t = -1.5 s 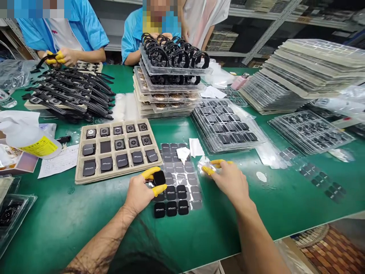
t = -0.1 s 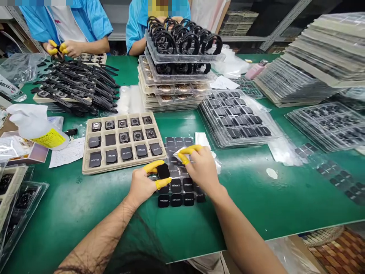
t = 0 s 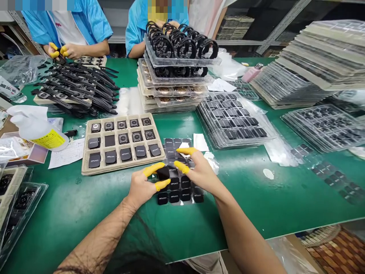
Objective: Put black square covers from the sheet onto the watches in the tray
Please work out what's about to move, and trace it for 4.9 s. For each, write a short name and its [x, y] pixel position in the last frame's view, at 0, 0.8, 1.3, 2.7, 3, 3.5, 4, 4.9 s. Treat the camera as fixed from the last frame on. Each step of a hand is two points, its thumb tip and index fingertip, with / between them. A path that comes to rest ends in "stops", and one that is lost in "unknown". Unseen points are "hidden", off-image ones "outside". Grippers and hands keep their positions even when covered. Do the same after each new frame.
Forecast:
black square watch body: [163, 174] [159, 166] [165, 175] [166, 175] [163, 176] [110, 141] stops
black square watch body: [123, 139] [123, 139] [123, 139] [123, 139] [123, 139] [120, 141] [132, 142] [163, 174]
clear sheet of black square covers: [176, 187] [178, 176] [177, 195] stops
black square cover: hidden hidden [166, 174] [166, 174] [163, 175] [110, 140] stops
left hand: [167, 180]/[163, 166] [167, 176]/[158, 159] [167, 183]/[165, 166] [171, 183]/[167, 166] [157, 168]/[162, 177] [156, 178]/[162, 178] [163, 175]/[165, 169] [172, 183]/[166, 166]
right hand: [178, 162]/[177, 153] [185, 160]/[185, 162] [168, 174]/[170, 170] [167, 169]/[167, 161] [163, 176]/[164, 168] [112, 136]/[117, 135] [134, 142]/[133, 139] [166, 169]/[165, 169]

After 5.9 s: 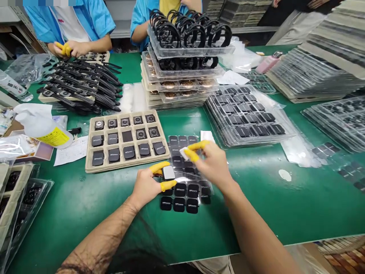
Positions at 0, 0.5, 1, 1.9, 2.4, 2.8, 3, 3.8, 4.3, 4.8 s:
black square watch body: [168, 173] [167, 175] [176, 188] [170, 189] [172, 178] stops
small white wiping cloth: [185, 153] [167, 172] [193, 146] stops
clear sheet of black square covers: [181, 194] [181, 194] [181, 194] [183, 185] [186, 192] [180, 193] stops
black square cover: hidden hidden hidden hidden [184, 171] [173, 177] stops
left hand: [174, 184]/[169, 165] [172, 184]/[168, 165] [180, 194]/[181, 181] [183, 194]/[181, 178] [178, 190]/[176, 171] [173, 187]/[173, 168] stops
right hand: [182, 152]/[183, 153] [173, 164]/[174, 167] [182, 177]/[174, 166] [187, 165]/[181, 165] [189, 165]/[192, 167] [179, 176]/[178, 171] [177, 177]/[178, 172] [175, 175]/[176, 173] stops

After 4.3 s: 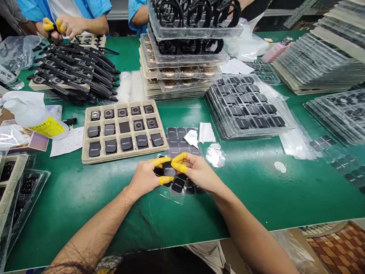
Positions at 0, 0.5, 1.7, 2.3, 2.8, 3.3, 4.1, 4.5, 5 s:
black square watch body: [168, 169] [167, 169] [124, 127] stops
black square watch body: [139, 125] [139, 125] [137, 126] [158, 155] [163, 167] [161, 161] [157, 168] [163, 161] [162, 161]
small white wiping cloth: [192, 138] [192, 138] [192, 138] [192, 138] [192, 138] [192, 138] [160, 166] [171, 148] [182, 143]
black square cover: [169, 168] [168, 168] [124, 127] stops
left hand: [170, 179]/[171, 160] [171, 178]/[170, 160] [159, 160]/[164, 155] [169, 171]/[163, 150] [170, 173]/[166, 157] [170, 169]/[164, 153] [169, 172]/[167, 155] [169, 170]/[165, 153] [167, 168]/[162, 152]
right hand: [171, 166]/[173, 164] [172, 166]/[174, 162] [130, 123]/[135, 120] [155, 150]/[157, 146] [168, 162]/[167, 163] [183, 159]/[180, 161] [169, 162]/[167, 165] [176, 150]/[174, 153] [179, 153]/[180, 148]

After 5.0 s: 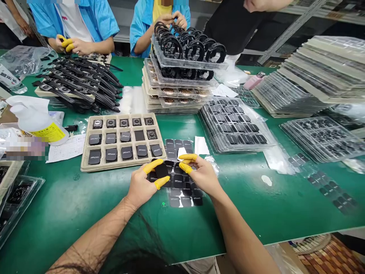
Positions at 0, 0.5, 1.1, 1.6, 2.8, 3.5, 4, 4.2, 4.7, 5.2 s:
black square watch body: [161, 171] [160, 169] [163, 173] [165, 177] [165, 175] [139, 135] stops
black square watch body: [152, 134] [152, 134] [152, 134] [152, 134] [152, 134] [152, 134] [152, 135] [162, 138] [162, 178] [164, 175]
clear sheet of black square covers: [178, 181] [177, 180] [176, 188] stops
black square cover: hidden [180, 167] [182, 171] [167, 176] [165, 174] [139, 134] stops
left hand: [166, 178]/[162, 162] [169, 178]/[162, 160] [168, 182]/[166, 165] [166, 186]/[168, 168] [170, 181]/[170, 169] [160, 168]/[164, 166] [161, 167]/[164, 166] [166, 172]/[164, 163] [170, 186]/[167, 167] [172, 184]/[165, 167]
right hand: [178, 164]/[179, 159] [181, 161]/[181, 163] [185, 167]/[184, 163] [168, 174]/[171, 171] [168, 170]/[166, 167] [147, 129]/[146, 125] [149, 133]/[152, 130] [160, 137]/[161, 135] [166, 174]/[164, 173] [205, 157]/[205, 153]

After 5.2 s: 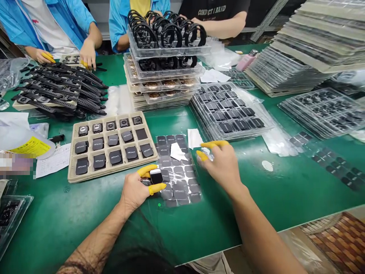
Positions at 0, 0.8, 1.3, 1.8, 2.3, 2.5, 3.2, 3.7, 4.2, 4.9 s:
black square watch body: [156, 177] [156, 176] [157, 177] [152, 170] [158, 176] [159, 180] [160, 179] [159, 179] [159, 175] [141, 135]
small white wiping cloth: [177, 152] [156, 170] [180, 151] stops
clear sheet of black square covers: [172, 187] [172, 187] [172, 187] [167, 188] [168, 194] stops
black square cover: hidden hidden hidden [165, 167] [181, 173] [161, 178] [159, 178] [160, 178] [159, 175] [141, 134]
left hand: [164, 186]/[157, 168] [163, 187]/[158, 168] [162, 184]/[156, 169] [161, 181]/[151, 163] [163, 185]/[157, 168] [164, 189]/[159, 169] [162, 188]/[158, 169] [163, 187]/[159, 169] [165, 185]/[160, 167] [152, 174]/[160, 181]
right hand: [198, 152]/[198, 148] [161, 172]/[158, 174] [169, 173]/[165, 157] [168, 165]/[168, 164] [180, 164]/[182, 160] [158, 176]/[162, 171] [158, 174]/[162, 171] [157, 175]/[161, 171] [158, 172]/[158, 166] [139, 128]/[140, 124]

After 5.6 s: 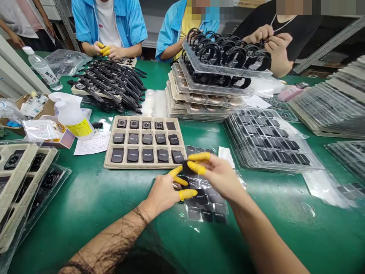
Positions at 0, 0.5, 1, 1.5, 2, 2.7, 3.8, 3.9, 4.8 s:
black square watch body: [188, 167] [187, 186] [185, 182] [186, 180] [182, 181] [185, 193] [189, 186] [193, 188] [188, 186]
small white wiping cloth: [210, 164] [210, 164] [210, 163] [200, 167] [192, 174] [233, 167] stops
clear sheet of black square covers: [197, 202] [197, 202] [197, 202] [197, 202] [197, 202] [197, 202] [219, 213] [216, 217] [216, 217]
black square cover: hidden hidden hidden hidden hidden hidden [198, 175] [202, 180] [192, 186]
left hand: [195, 194]/[186, 168] [191, 194]/[188, 176] [192, 192]/[188, 173] [191, 192]/[187, 174] [190, 192]/[187, 174] [195, 200]/[201, 189] [203, 205]/[195, 177] [203, 208]/[197, 179] [189, 195]/[191, 176]
right hand: [187, 163]/[187, 158] [192, 180]/[190, 182] [219, 167]/[219, 161] [198, 174]/[198, 176] [195, 175]/[197, 178] [205, 186]/[196, 175] [209, 173]/[201, 173] [206, 175]/[198, 175] [194, 185]/[196, 182]

